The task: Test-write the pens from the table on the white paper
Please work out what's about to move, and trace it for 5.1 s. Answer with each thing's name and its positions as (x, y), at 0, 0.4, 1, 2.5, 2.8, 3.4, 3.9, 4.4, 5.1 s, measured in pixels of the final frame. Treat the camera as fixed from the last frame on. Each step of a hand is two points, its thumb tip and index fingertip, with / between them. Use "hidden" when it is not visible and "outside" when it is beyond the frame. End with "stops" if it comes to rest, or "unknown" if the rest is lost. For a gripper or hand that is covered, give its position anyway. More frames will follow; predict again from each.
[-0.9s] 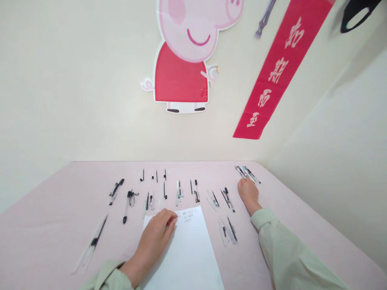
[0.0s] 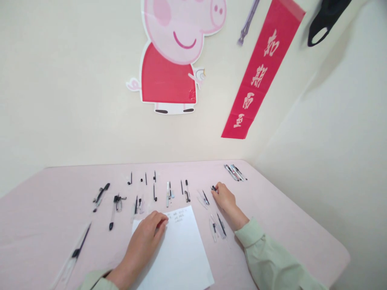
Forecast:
clear pen with black grip: (216, 192) (216, 192) (218, 192) (185, 235) (185, 235) (185, 235) (185, 235) hidden hidden
black ink refill: (178, 235) (178, 235) (178, 235) (178, 235) (178, 235) (178, 235) (173, 227) (177, 219) (181, 215)
left hand: (166, 221)/(168, 226) (166, 221)/(167, 226) (166, 222)/(168, 225) (159, 223)/(166, 217) (162, 227)/(172, 222) (163, 228)/(169, 227) (164, 226)/(168, 227) (160, 221)/(165, 215) (164, 225)/(173, 217)
right hand: (213, 191)/(216, 191) (214, 191)/(216, 191) (215, 191)/(216, 192) (211, 197)/(211, 197) (222, 201)/(222, 202) (177, 216)/(174, 218) (185, 233)/(182, 230) (188, 222)/(185, 223) (195, 216)/(188, 217)

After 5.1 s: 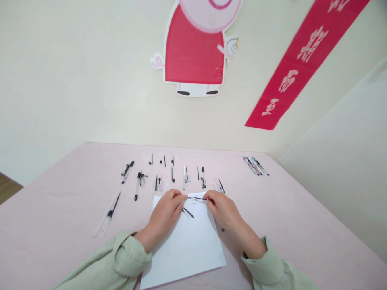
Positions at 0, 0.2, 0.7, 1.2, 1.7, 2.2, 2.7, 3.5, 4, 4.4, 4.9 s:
clear pen with black grip: hidden hidden hidden hidden hidden (216, 211) (217, 190) (219, 187) (218, 191) (201, 199) (199, 199)
black ink refill: (199, 198) (198, 199) (191, 205) (191, 203) (193, 201) (191, 192) (188, 188) (189, 188) (191, 191) (196, 199) hidden
left hand: (181, 204)/(189, 198) (182, 204)/(189, 199) (181, 203)/(186, 204) (184, 203)/(187, 204) (185, 201)/(186, 201) (179, 195)/(180, 194) (177, 191)/(177, 191) (178, 192)/(178, 192) (179, 193)/(179, 192) (185, 199)/(186, 200) (185, 199)/(189, 198)
right hand: (211, 202)/(204, 201) (209, 202)/(202, 202) (201, 206)/(194, 206) (201, 206)/(197, 207) (202, 199)/(198, 199) (216, 205)/(217, 207) (220, 192)/(216, 190) (221, 189)/(216, 188) (220, 191)/(215, 191) (206, 202)/(200, 201) (205, 201)/(202, 202)

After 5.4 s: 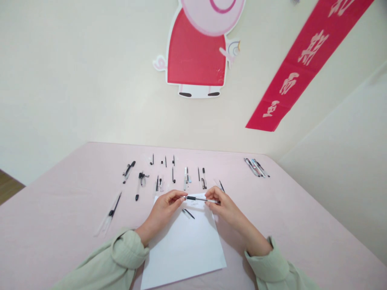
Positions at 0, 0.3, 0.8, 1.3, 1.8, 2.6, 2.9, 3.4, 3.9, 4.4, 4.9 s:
clear pen with black grip: (201, 199) (200, 198) (200, 197) (201, 197) (200, 198) (201, 195) (202, 195) (210, 196) (213, 201) (203, 198) (203, 200)
clear pen cap with black clip: (189, 213) (189, 213) (189, 213) (189, 213) (189, 213) (189, 213) (189, 213) (191, 214) (186, 221) (185, 225) (184, 225)
left hand: (185, 199)/(188, 197) (185, 198)/(188, 197) (185, 198)/(188, 196) (186, 198)/(187, 194) (186, 199)/(185, 200) (185, 197)/(185, 197) (187, 199)/(187, 199) (187, 209)/(189, 207) (182, 225)/(188, 225) (179, 229)/(184, 229) (179, 229)/(184, 228)
right hand: (206, 203)/(206, 198) (209, 193)/(208, 204) (208, 194)/(207, 198) (207, 198)/(208, 199) (208, 196)/(211, 206) (208, 195)/(206, 193) (206, 195)/(203, 195) (209, 192)/(205, 193) (203, 197)/(204, 198) (190, 199)/(191, 200) (191, 198)/(192, 202)

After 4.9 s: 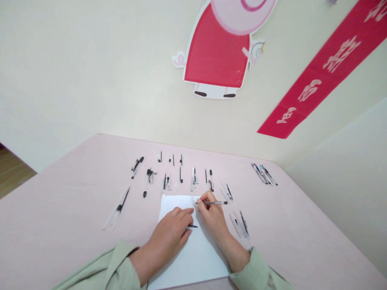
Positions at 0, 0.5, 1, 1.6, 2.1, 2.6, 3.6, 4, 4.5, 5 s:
clear pen cap with black clip: (192, 226) (192, 226) (193, 226) (193, 226) (192, 226) (193, 226) (193, 226) (192, 227) (184, 204) (187, 205)
left hand: (186, 230)/(192, 230) (186, 230)/(192, 230) (186, 230)/(192, 231) (187, 230)/(192, 230) (187, 230)/(192, 230) (186, 229)/(192, 230) (186, 229)/(192, 230) (187, 230)/(192, 231) (185, 207)/(185, 205) (186, 208)/(186, 207)
right hand: (199, 200)/(201, 205) (199, 202)/(200, 206) (199, 201)/(201, 206) (200, 201)/(201, 206) (201, 201)/(202, 205) (202, 201)/(202, 205) (202, 202)/(203, 206) (203, 200)/(204, 204) (206, 195)/(202, 199) (203, 195)/(204, 203)

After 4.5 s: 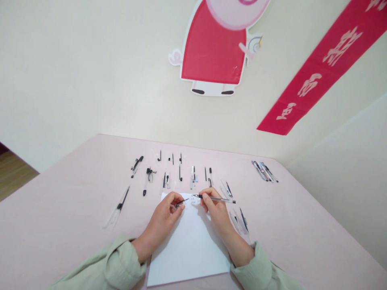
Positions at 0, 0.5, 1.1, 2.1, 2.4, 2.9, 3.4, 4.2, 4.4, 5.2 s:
clear pen with black grip: (212, 198) (210, 198) (203, 202) (202, 202) (195, 195) (195, 192) (260, 170) (260, 167) (260, 167) hidden
clear pen cap with black clip: (182, 202) (185, 203) (185, 208) (186, 207) (179, 197) (182, 188) hidden hidden hidden hidden
frosted white pen barrel: hidden hidden hidden hidden hidden hidden (244, 220) (244, 220) (244, 220) (233, 215)
black ink refill: (244, 220) (244, 220) (244, 220) (244, 220) (244, 220) (244, 220) (244, 220) (244, 220) (245, 221) (234, 213)
left hand: (183, 205)/(183, 203) (185, 206)/(185, 205) (189, 209)/(190, 211) (191, 208)/(192, 215) (186, 200)/(186, 199) (177, 190)/(177, 187) (186, 195)/(187, 197) (188, 203)/(189, 206) (188, 204)/(190, 208) (190, 207)/(192, 210)
right hand: (204, 193)/(201, 197) (202, 193)/(203, 201) (197, 197)/(198, 204) (198, 197)/(198, 204) (205, 191)/(201, 195) (210, 198)/(205, 198) (261, 178)/(257, 178) (251, 180)/(248, 179) (240, 205)/(243, 207) (238, 222)/(233, 215)

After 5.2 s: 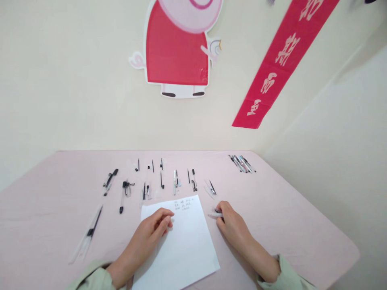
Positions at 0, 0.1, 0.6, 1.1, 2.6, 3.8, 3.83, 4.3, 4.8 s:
frosted white pen barrel: (216, 214) (216, 212) (173, 212) (181, 218) (181, 218) hidden hidden hidden hidden
black ink refill: (218, 211) (217, 209) (176, 208) (171, 216) (170, 223) (169, 215) (169, 215) (169, 218) (169, 218)
small metal pen spring: hidden hidden (219, 222) (216, 213) (184, 210) (176, 213) (176, 213) (173, 217) (173, 217)
left hand: (171, 216)/(174, 218) (171, 216)/(174, 218) (169, 217)/(171, 211) (167, 217)/(170, 216) (164, 227)/(168, 225) (167, 216)/(170, 216) (168, 216)/(170, 216) (170, 219)/(172, 218) (171, 219)/(172, 219)
right hand: (223, 219)/(218, 213) (221, 217)/(217, 212) (179, 212)/(174, 210) (216, 215)/(217, 215) (187, 211)/(186, 210) (181, 214)/(178, 216) (180, 215)/(177, 217) (177, 218)/(175, 219) (177, 217)/(176, 219)

